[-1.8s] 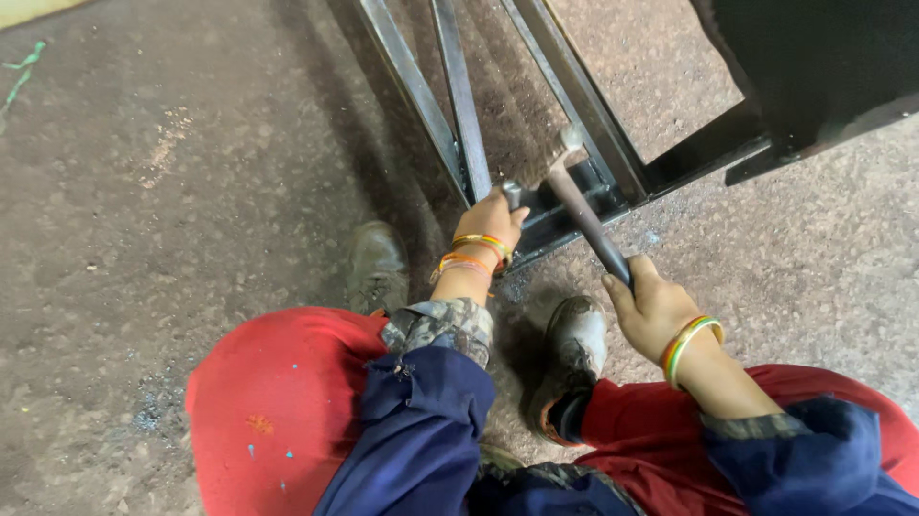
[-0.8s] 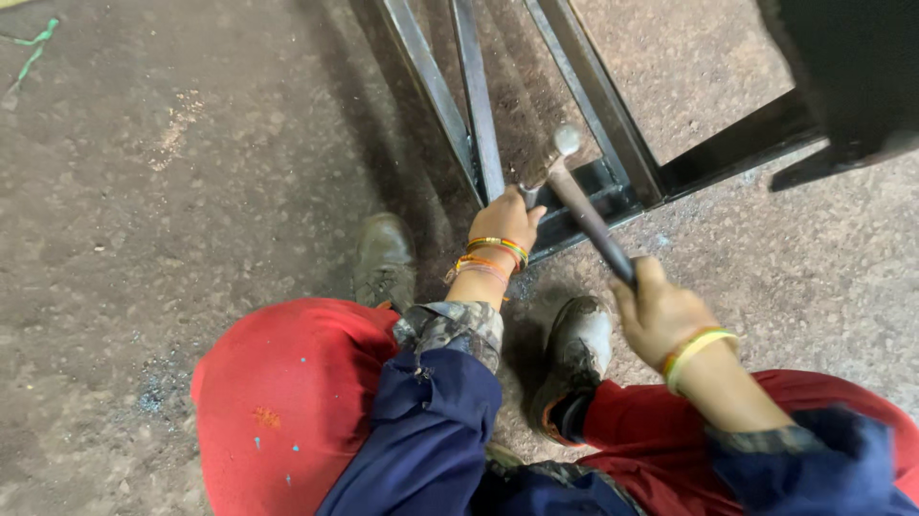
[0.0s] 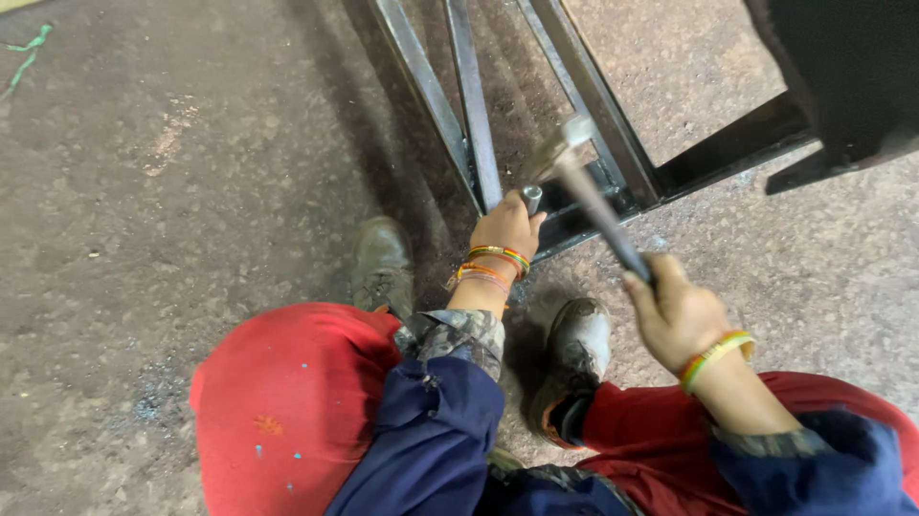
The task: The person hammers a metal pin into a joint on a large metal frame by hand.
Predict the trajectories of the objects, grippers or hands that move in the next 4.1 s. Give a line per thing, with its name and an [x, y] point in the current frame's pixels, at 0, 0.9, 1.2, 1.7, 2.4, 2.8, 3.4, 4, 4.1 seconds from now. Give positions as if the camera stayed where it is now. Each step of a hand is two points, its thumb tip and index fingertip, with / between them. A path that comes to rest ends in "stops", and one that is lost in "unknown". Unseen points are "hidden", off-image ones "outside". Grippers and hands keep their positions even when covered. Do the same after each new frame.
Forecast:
hammer with ribbed rebar head: [603, 218] [637, 192] [626, 202] [650, 196] [691, 230] [646, 250] [677, 243] [675, 246] [640, 258]
plain dark steel pin: [528, 202] [532, 202] [525, 206] [555, 197] [558, 210] stops
left hand: [543, 214]/[519, 204] [546, 218]/[521, 210] [539, 218]/[517, 210] [558, 213]/[552, 206] [563, 223]/[555, 214] [563, 217]/[549, 205] [559, 222]/[545, 206] [557, 221]/[543, 201] [558, 219]/[545, 195]
right hand: [630, 274]/[645, 263] [639, 281]/[657, 267] [639, 285]/[656, 273] [664, 266]/[673, 262] [685, 299]/[696, 301] [657, 305]/[665, 306] [661, 307]/[676, 305] [660, 291]/[672, 290] [640, 298]/[655, 296]

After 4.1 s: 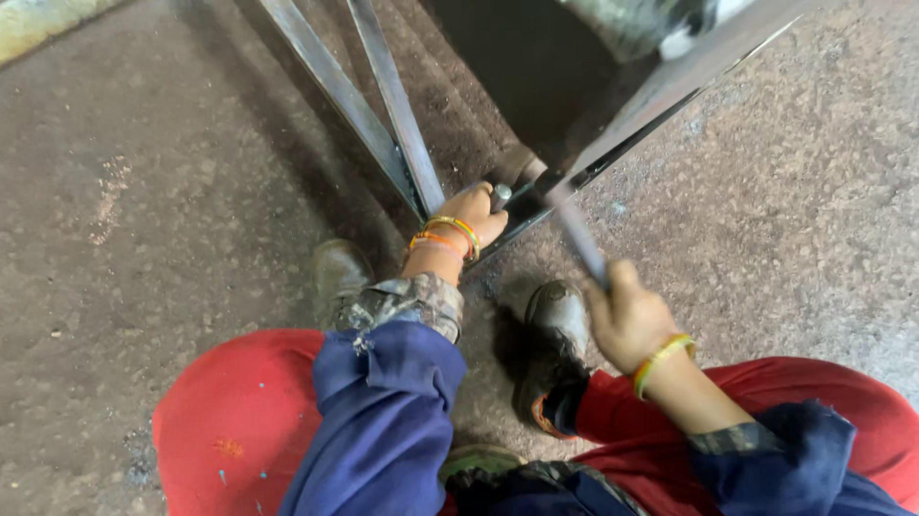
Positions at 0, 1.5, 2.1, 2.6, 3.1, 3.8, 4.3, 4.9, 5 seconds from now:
hammer with ribbed rebar head: [582, 241] [568, 242] [610, 208] [635, 209] [628, 209] [593, 228] [535, 312] [517, 215] [515, 212]
plain dark steel pin: [498, 199] [473, 199] [543, 220] [558, 214] [539, 224] [480, 303] [446, 355] stops
left hand: [504, 213]/[490, 190] [493, 205]/[473, 196] [560, 230]/[548, 213] [555, 226]/[553, 198] [550, 230]/[554, 213] [496, 344]/[505, 325] [518, 471]/[492, 413] [249, 427]/[250, 431] [268, 392]/[268, 398]
right hand: [587, 282]/[604, 276] [585, 289]/[599, 280] [610, 256]/[611, 255] [635, 260]/[631, 262] [626, 254]/[624, 257] [596, 274]/[596, 277] [548, 338]/[541, 338] [563, 321]/[556, 318] [565, 317]/[558, 314]

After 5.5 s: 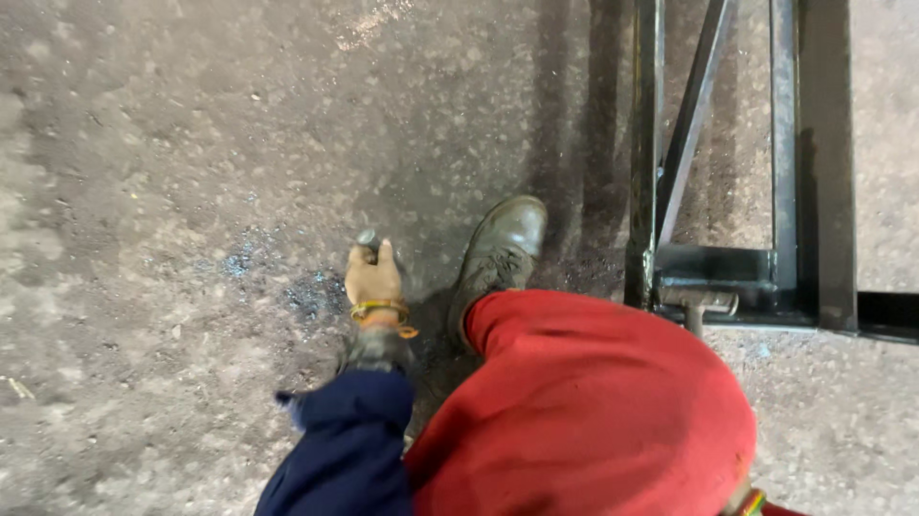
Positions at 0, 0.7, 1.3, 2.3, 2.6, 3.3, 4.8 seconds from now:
hammer with ribbed rebar head: [695, 318] [722, 402] [853, 452] [875, 430] [873, 431] [850, 449] outside
steel chisel pin with flared head: [369, 248] [537, 302] outside [815, 325] [783, 309] [790, 314] [806, 324]
left hand: [384, 245]/[374, 250] [527, 299]/[527, 283] [908, 196]/[904, 152] [801, 339]/[812, 323] [795, 320]/[797, 312] [785, 323]/[798, 312] [807, 341]/[825, 323]
right hand: [707, 409]/[696, 396] [707, 431]/[703, 441] [840, 455]/[814, 457] [847, 457]/[827, 453] [841, 461]/[825, 460] [802, 464]/[798, 466] [910, 490]/[898, 488]

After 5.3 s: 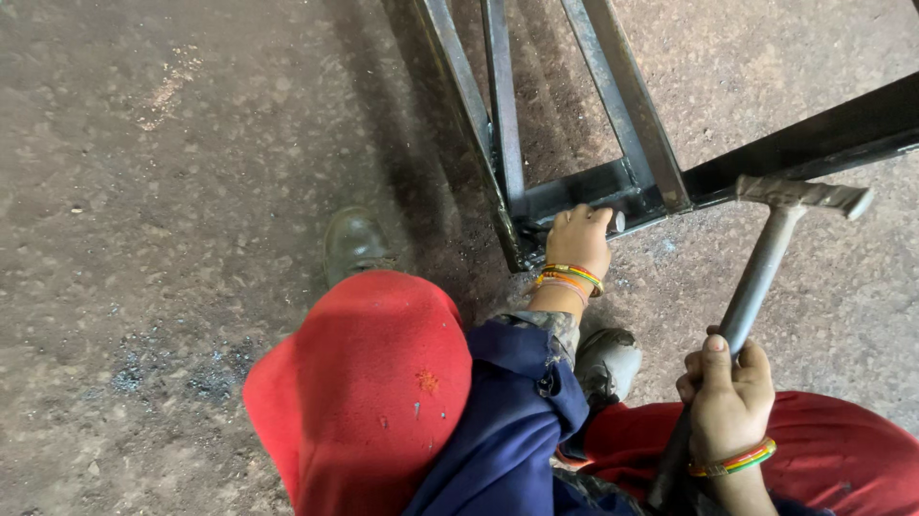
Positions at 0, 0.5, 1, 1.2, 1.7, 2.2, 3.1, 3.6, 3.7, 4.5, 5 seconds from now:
hammer with ribbed rebar head: [747, 301] [732, 299] [714, 292] [723, 293] [719, 293] [671, 311] [683, 304] [677, 305] [676, 303] [684, 181] [606, 195]
steel chisel pin with flared head: [582, 225] [583, 223] [568, 221] [571, 223] [568, 220] [566, 221] [579, 223] [575, 215] [562, 193] [521, 189] [521, 193]
left hand: [598, 236]/[609, 213] [598, 232]/[610, 214] [589, 230]/[598, 217] [592, 238]/[600, 218] [583, 228]/[595, 210] [579, 224]/[586, 212] [595, 238]/[602, 213] [583, 223]/[588, 207] [575, 196]/[579, 186] [533, 200]/[519, 187] [533, 201]/[517, 187]
right hand: [714, 339]/[711, 335] [703, 334]/[702, 334] [690, 336]/[687, 334] [695, 334]/[692, 336] [691, 333]/[689, 335] [637, 341]/[641, 347] [666, 337]/[662, 342] [661, 332]/[657, 339] [661, 331]/[658, 341] [678, 237]/[683, 240] [617, 257]/[632, 251]

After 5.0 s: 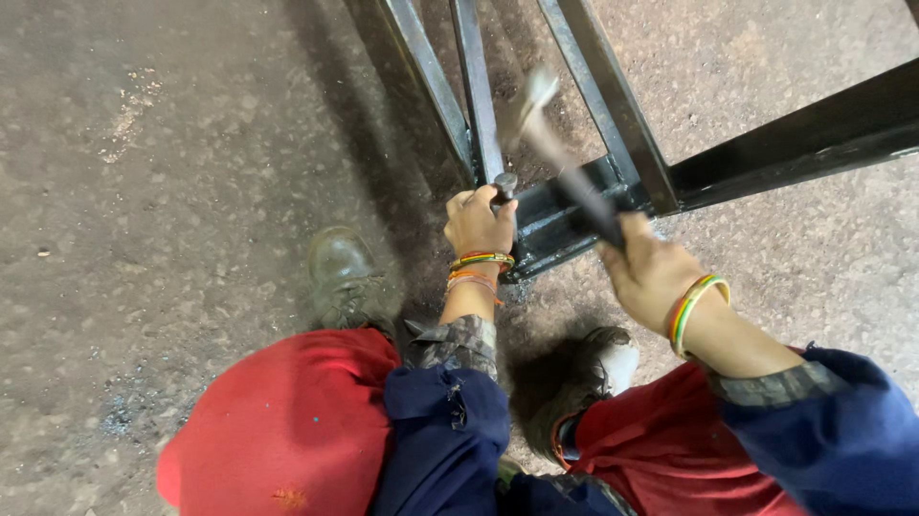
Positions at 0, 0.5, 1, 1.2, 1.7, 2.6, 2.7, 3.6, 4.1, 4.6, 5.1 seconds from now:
hammer with ribbed rebar head: [586, 193] [615, 181] [577, 183] [569, 220] [629, 168] [650, 171] [652, 171] [674, 183] [623, 224] [692, 193] [639, 227]
steel chisel pin with flared head: [503, 196] [497, 194] [502, 195] [501, 207] [514, 190] [509, 190] [515, 191] [547, 197] [537, 199] [548, 199] [549, 200]
left hand: [515, 204]/[497, 191] [509, 202]/[490, 191] [515, 203]/[494, 191] [514, 207]/[498, 199] [526, 194]/[513, 186] [521, 191]/[508, 187] [528, 196]/[514, 189] [558, 203]/[545, 189] [550, 204]/[538, 191] [564, 204]/[551, 188] [564, 206]/[555, 191]
right hand: [602, 254]/[616, 246] [624, 236]/[631, 231] [601, 251]/[614, 235] [593, 263]/[606, 247] [638, 226]/[653, 211] [653, 229]/[660, 226] [656, 222]/[662, 218] [674, 253]/[686, 237] [656, 281]/[667, 275] [687, 264]/[696, 251] [665, 285]/[679, 270]

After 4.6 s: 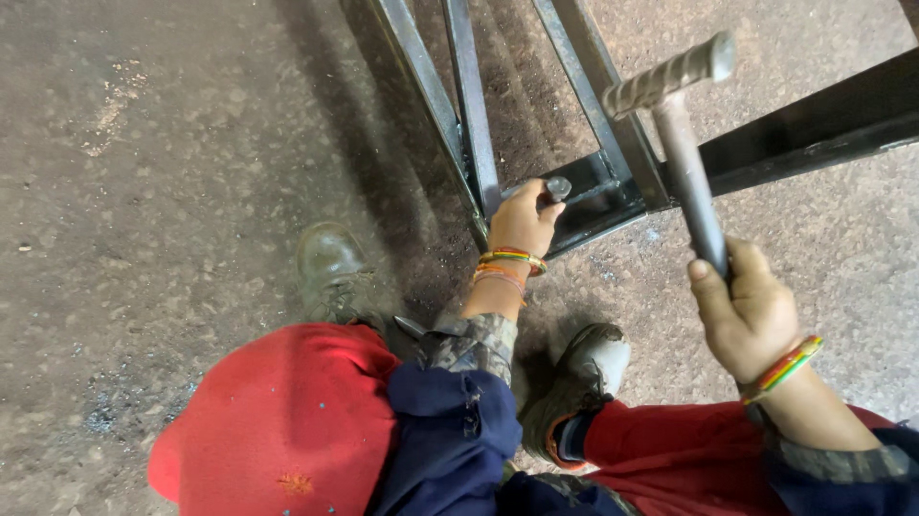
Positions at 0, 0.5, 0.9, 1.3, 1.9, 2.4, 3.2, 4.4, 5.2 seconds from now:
hammer with ribbed rebar head: [692, 193] [638, 227] [682, 202] [639, 210] [623, 227] [654, 218] [650, 219] [670, 189] [615, 133]
steel chisel pin with flared head: [546, 198] [547, 199] [539, 190] [537, 197] [541, 204] [530, 202] [527, 210] [500, 195] [503, 195]
left hand: [562, 203]/[549, 186] [562, 205]/[553, 190] [551, 198]/[538, 186] [550, 203]/[538, 191] [552, 211]/[538, 195] [545, 207]/[531, 189] [541, 217]/[527, 201] [510, 192]/[495, 176] [512, 192]/[496, 182]
right hand: [687, 265]/[695, 251] [664, 285]/[678, 271] [692, 266]/[689, 260] [661, 274]/[667, 265] [650, 289]/[663, 278] [668, 278]/[679, 272] [664, 285]/[677, 271] [672, 249]/[673, 238] [625, 189]/[645, 182]

